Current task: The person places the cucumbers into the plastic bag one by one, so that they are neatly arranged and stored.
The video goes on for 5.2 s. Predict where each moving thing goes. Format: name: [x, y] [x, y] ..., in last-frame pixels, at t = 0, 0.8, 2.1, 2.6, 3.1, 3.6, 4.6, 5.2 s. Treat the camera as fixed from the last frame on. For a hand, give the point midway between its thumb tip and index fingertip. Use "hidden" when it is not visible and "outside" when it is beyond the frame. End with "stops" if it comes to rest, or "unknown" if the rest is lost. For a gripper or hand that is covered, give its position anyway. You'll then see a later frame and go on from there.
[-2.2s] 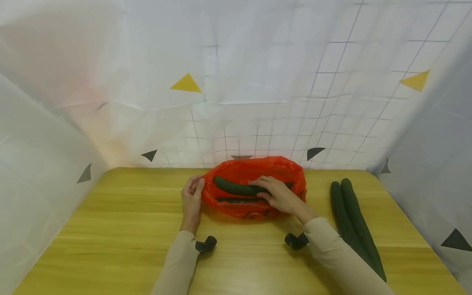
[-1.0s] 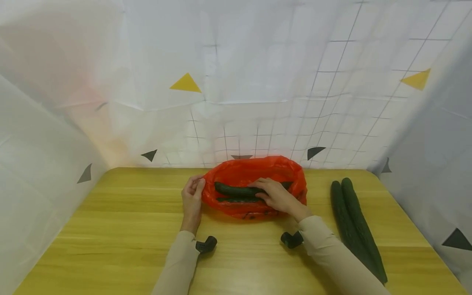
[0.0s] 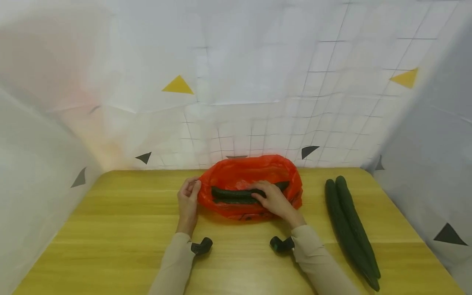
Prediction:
right hand: [254, 192] [261, 187] [325, 169] [347, 174] [355, 183] [358, 192] [352, 199] [352, 199]

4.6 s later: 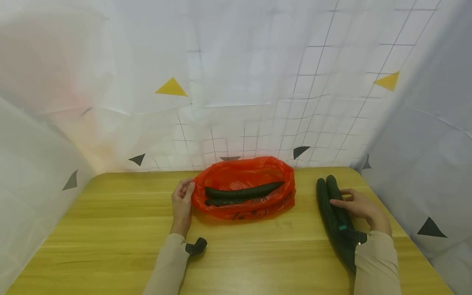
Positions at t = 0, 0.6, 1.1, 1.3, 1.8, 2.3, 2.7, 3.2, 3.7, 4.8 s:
dark green cucumber: [344, 218] [344, 218] [348, 213] [350, 207] [352, 192] [351, 179] [353, 173] [351, 167] [353, 154] [350, 142]
left hand: [199, 181] [199, 181] [199, 181] [200, 181] [203, 181] [211, 176] stops
right hand: [341, 197] [342, 197] [346, 187] [350, 180] [355, 168] [357, 162] [359, 157] [359, 153] [362, 147] [355, 143]

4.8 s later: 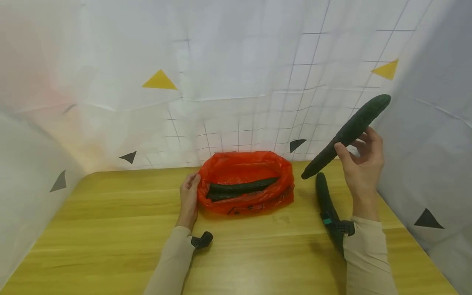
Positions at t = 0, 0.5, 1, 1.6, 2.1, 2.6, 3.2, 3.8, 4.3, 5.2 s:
dark green cucumber: [347, 137] [345, 134] [330, 134] [308, 138] [286, 147] [271, 153] [259, 163] [246, 170] [242, 174] [243, 177]
right hand: [353, 137] [349, 135] [335, 136] [313, 140] [292, 147] [275, 152] [260, 161] [249, 170] [243, 174] [240, 176]

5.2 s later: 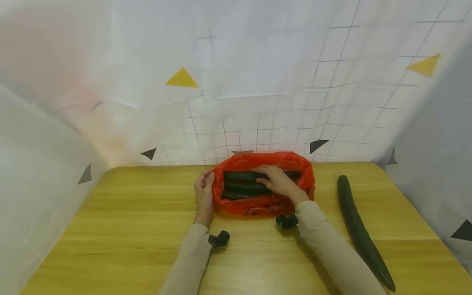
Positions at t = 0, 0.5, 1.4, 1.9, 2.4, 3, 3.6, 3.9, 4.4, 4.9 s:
long dark green cucumber: [358, 232] [358, 232] [358, 232] [358, 232] [358, 232] [358, 232] [358, 232] [358, 232] [367, 240] [368, 239]
right hand: [258, 176] [259, 175] [265, 174] [278, 177] [298, 183] [329, 182] [354, 188] [355, 202] [353, 210] [353, 210]

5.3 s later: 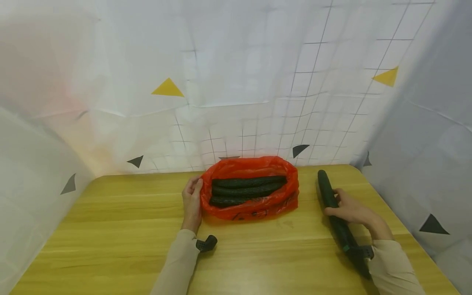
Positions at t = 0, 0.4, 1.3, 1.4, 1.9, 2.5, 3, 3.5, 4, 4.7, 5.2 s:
long dark green cucumber: [339, 224] [338, 219] [333, 207] [332, 205] [330, 195] [329, 174] [330, 165] [335, 158] [337, 153] [317, 152] [308, 149]
right hand: [334, 202] [332, 197] [333, 186] [332, 184] [333, 176] [339, 166] [341, 161] [344, 157] [344, 152] [321, 152] [309, 153]

